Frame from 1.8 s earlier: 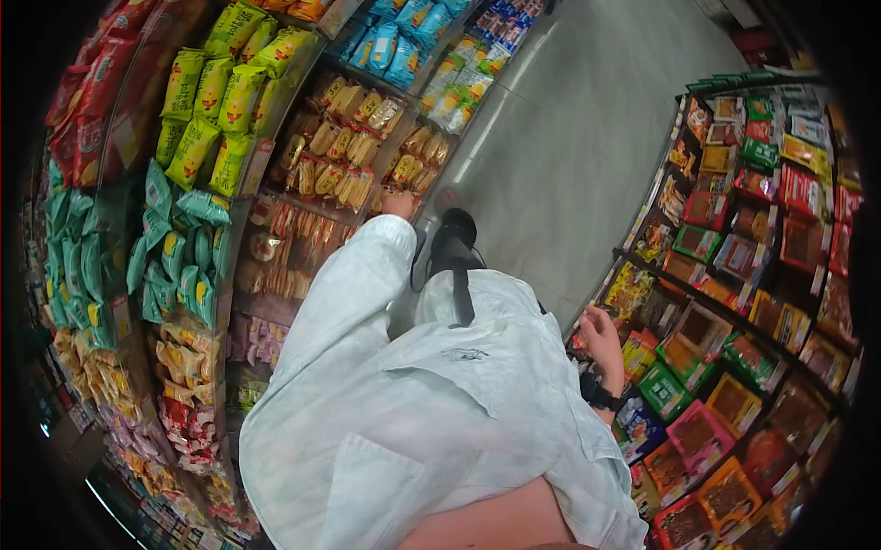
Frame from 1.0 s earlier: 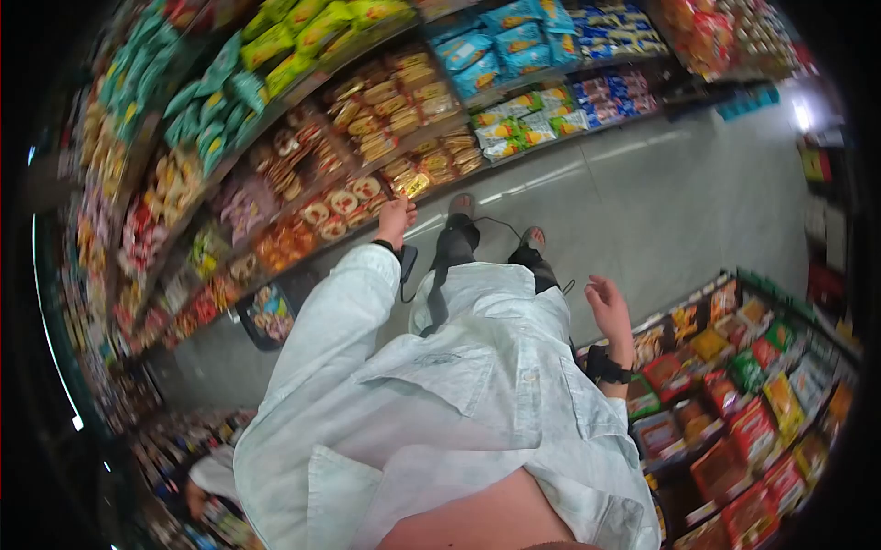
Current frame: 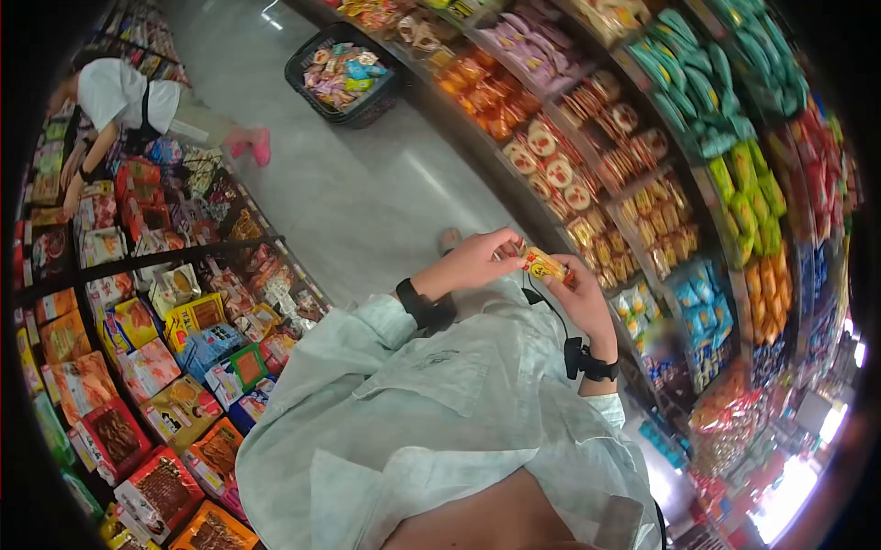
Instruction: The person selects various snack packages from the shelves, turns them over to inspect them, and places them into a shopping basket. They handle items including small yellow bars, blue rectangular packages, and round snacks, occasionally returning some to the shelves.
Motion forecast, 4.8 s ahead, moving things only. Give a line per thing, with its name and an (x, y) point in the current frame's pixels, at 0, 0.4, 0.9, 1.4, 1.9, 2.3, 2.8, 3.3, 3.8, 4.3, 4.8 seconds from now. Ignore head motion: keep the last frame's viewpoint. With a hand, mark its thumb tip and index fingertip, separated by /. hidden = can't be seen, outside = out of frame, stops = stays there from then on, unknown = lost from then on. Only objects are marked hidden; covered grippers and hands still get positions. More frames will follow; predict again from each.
small yellow snack bar: (544, 264) (474, 179) (397, 56) (347, 31) hidden hidden hidden hidden hidden hidden hidden
small yellow snack bar: hidden hidden hidden hidden hidden hidden hidden hidden hidden (601, 261) (548, 309)
left hand: (521, 264)/(516, 248) (457, 191)/(447, 190) (393, 66)/(380, 75) (331, 37)/(328, 42) (329, 26)/(332, 27) (389, 47)/(394, 48) (474, 172)/(479, 169) (568, 242)/(574, 235) (579, 238)/(593, 232) (596, 270)/(603, 249) (552, 322)/(541, 288)
right hand: (546, 278)/(551, 262) (492, 183)/(490, 171) (412, 49)/(410, 48) (364, 27)/(367, 24) (366, 22)/(376, 21) (414, 92)/(428, 92) (472, 247)/(485, 244) (510, 354)/(515, 355) (569, 399)/(566, 397) (632, 372)/(634, 365) (600, 342)/(602, 324)

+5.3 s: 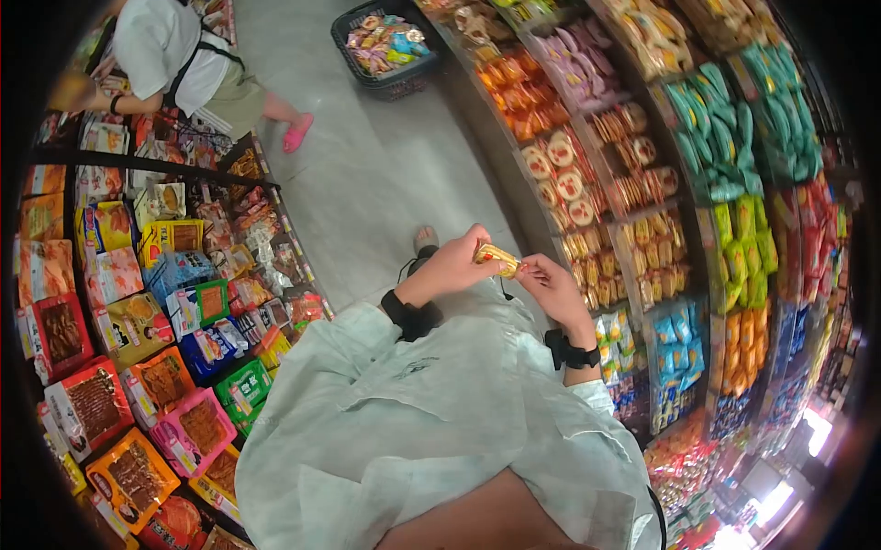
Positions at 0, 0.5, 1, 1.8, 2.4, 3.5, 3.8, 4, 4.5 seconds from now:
small yellow snack bar: (498, 260) (440, 157) (414, 34) hidden hidden hidden hidden hidden hidden
left hand: (501, 267)/(486, 248) (431, 172)/(422, 165) (403, 41)/(395, 44) outside (461, 47)/(466, 50) (565, 307)/(566, 304) (590, 306)/(590, 303) (609, 296)/(608, 290) (664, 344)/(671, 338)
right hand: (520, 275)/(520, 267) (463, 153)/(467, 154) (437, 31)/(439, 32) outside (442, 128)/(453, 136) (505, 353)/(507, 356) (541, 364)/(541, 364) (563, 386)/(563, 383) (580, 422)/(581, 417)

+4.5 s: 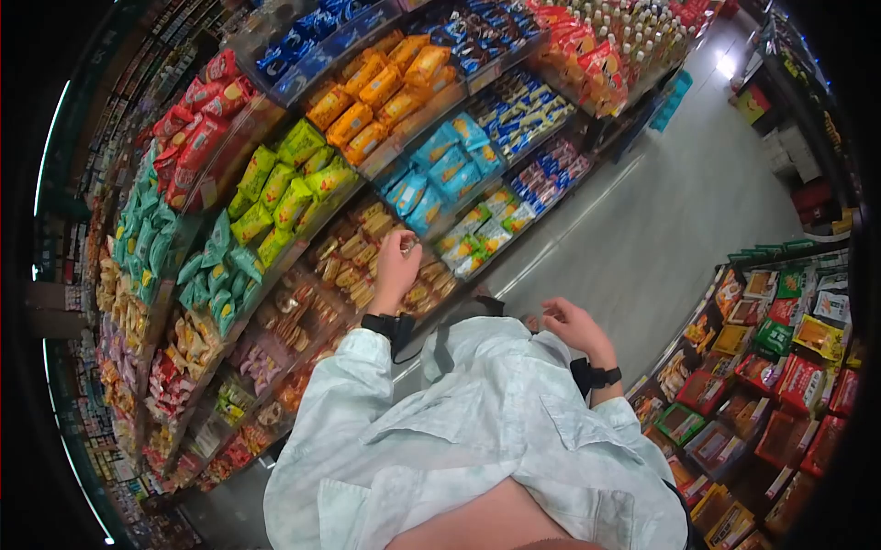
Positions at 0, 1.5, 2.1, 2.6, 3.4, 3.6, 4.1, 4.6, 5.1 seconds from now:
blue rectangular snack package: hidden (493, 281) (491, 330) (426, 352) (365, 399) (357, 405) (304, 446) stops
left hand: (418, 247)/(410, 236) (456, 325)/(433, 304) (436, 385)/(424, 372) (336, 471)/(333, 462) (276, 467)/(279, 471) (267, 468)/(273, 473) (269, 505)/(270, 505) (279, 474)/(281, 468) (298, 461)/(299, 454)
right hand: (545, 319)/(545, 307) (471, 304)/(447, 278) (487, 370)/(464, 335) (351, 452)/(328, 430) (269, 437)/(266, 435) (263, 443)/(260, 442) (247, 489)/(240, 482) (265, 466)/(264, 457) (298, 463)/(297, 453)

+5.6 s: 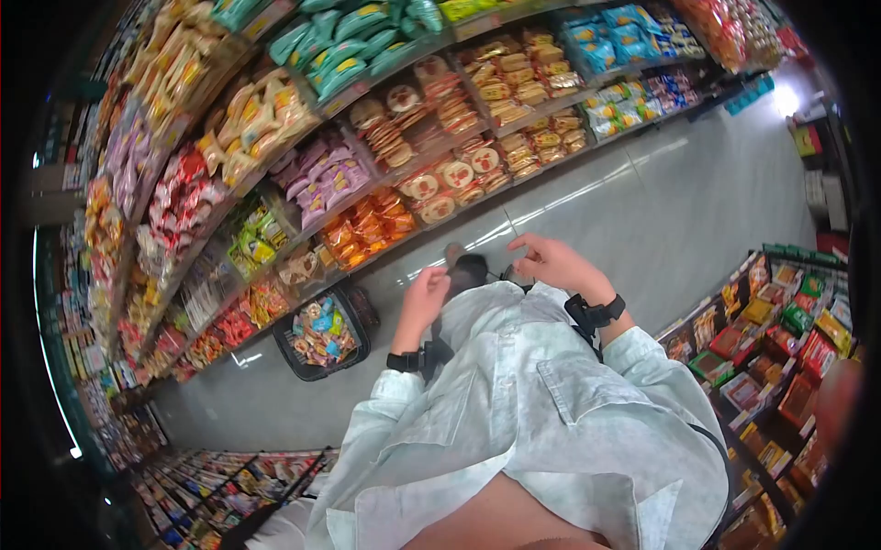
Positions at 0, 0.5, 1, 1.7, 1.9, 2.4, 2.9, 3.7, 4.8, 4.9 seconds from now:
clear-wrapped golden biscuit pack: hidden hidden hidden (509, 122) (532, 169) (567, 197) (480, 293) (346, 373) hidden hidden
left hand: (446, 279)/(443, 273) (522, 138)/(509, 120) (508, 81)/(478, 82) (523, 122)/(500, 124) (550, 173)/(527, 171) (584, 218)/(575, 207) (483, 317)/(463, 312) (354, 386)/(354, 386) (286, 341)/(290, 334) (289, 334)/(292, 328)
right hand: (521, 265)/(514, 250) (620, 225)/(622, 215) (640, 173)/(638, 169) (604, 112)/(595, 107) (607, 130)/(593, 125) (581, 170)/(561, 166) (493, 277)/(487, 266) (337, 365)/(335, 355) (306, 321)/(308, 310) (324, 324)/(325, 313)

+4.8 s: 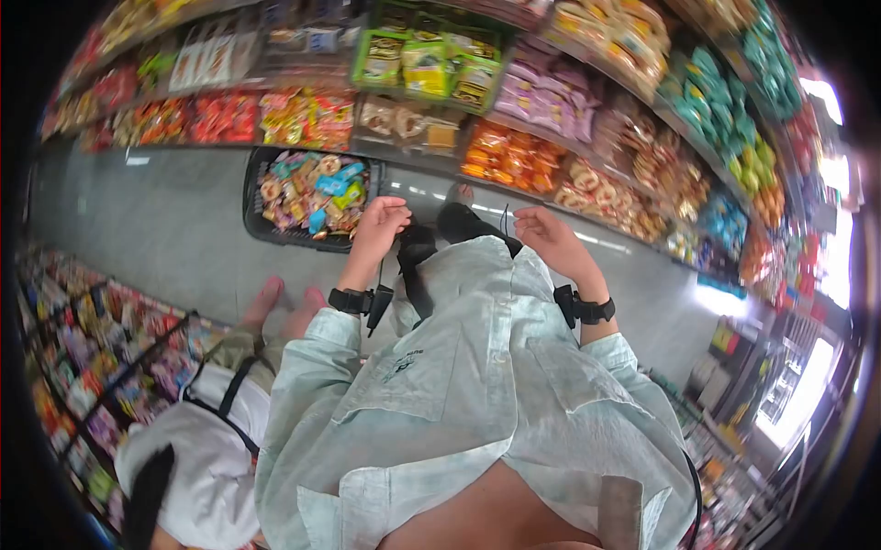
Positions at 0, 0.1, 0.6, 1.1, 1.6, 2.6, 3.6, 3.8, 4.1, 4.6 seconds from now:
small yellow snack bar: hidden hidden hidden hidden hidden (708, 231) (679, 318) (657, 322) (623, 327) (528, 282)
left hand: (403, 210)/(404, 203) (415, 206)/(415, 199) (515, 239)/(514, 234) (631, 289)/(626, 282) (674, 259)/(672, 252) (705, 243)/(707, 238) (679, 329)/(680, 310) (658, 333)/(653, 317) (625, 338)/(610, 326) (529, 301)/(505, 292)
right hand: (521, 232)/(517, 217) (540, 252)/(536, 238) (587, 302)/(587, 287) (641, 341)/(642, 329) (661, 349)/(660, 344) (713, 294)/(712, 286) (685, 318)/(684, 302) (666, 321)/(664, 307) (636, 324)/(633, 311) (554, 275)/(536, 253)

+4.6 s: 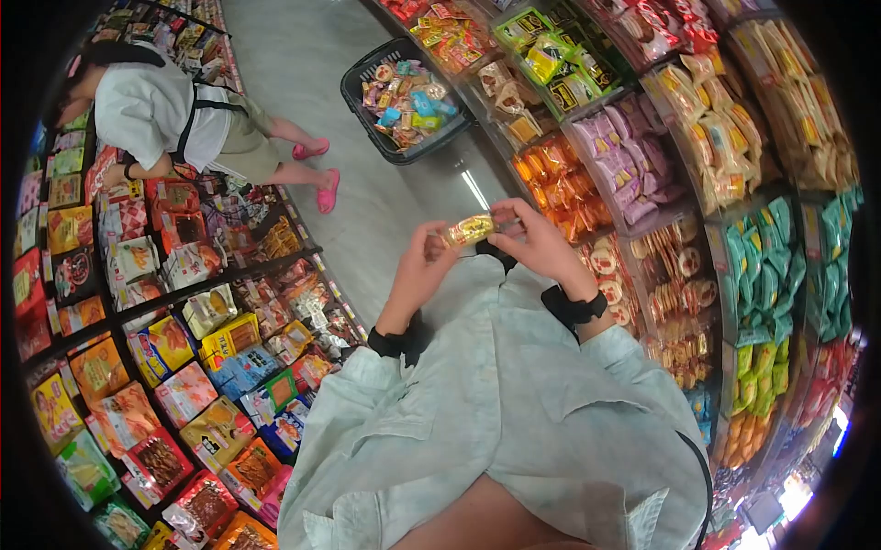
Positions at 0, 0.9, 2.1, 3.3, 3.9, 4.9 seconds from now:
clear-wrapped golden biscuit pack: hidden hidden hidden hidden (646, 462) (578, 418)
left hand: (457, 251)/(446, 226) (386, 86)/(386, 71) (534, 362)/(545, 352) (688, 380)/(695, 371) (640, 463)/(644, 455) (574, 412)/(576, 402)
right hand: (494, 239)/(497, 209) (448, 110)/(459, 100) (524, 409)/(537, 402) (583, 484)/(584, 480) (636, 476)/(640, 468) (586, 425)/(592, 425)

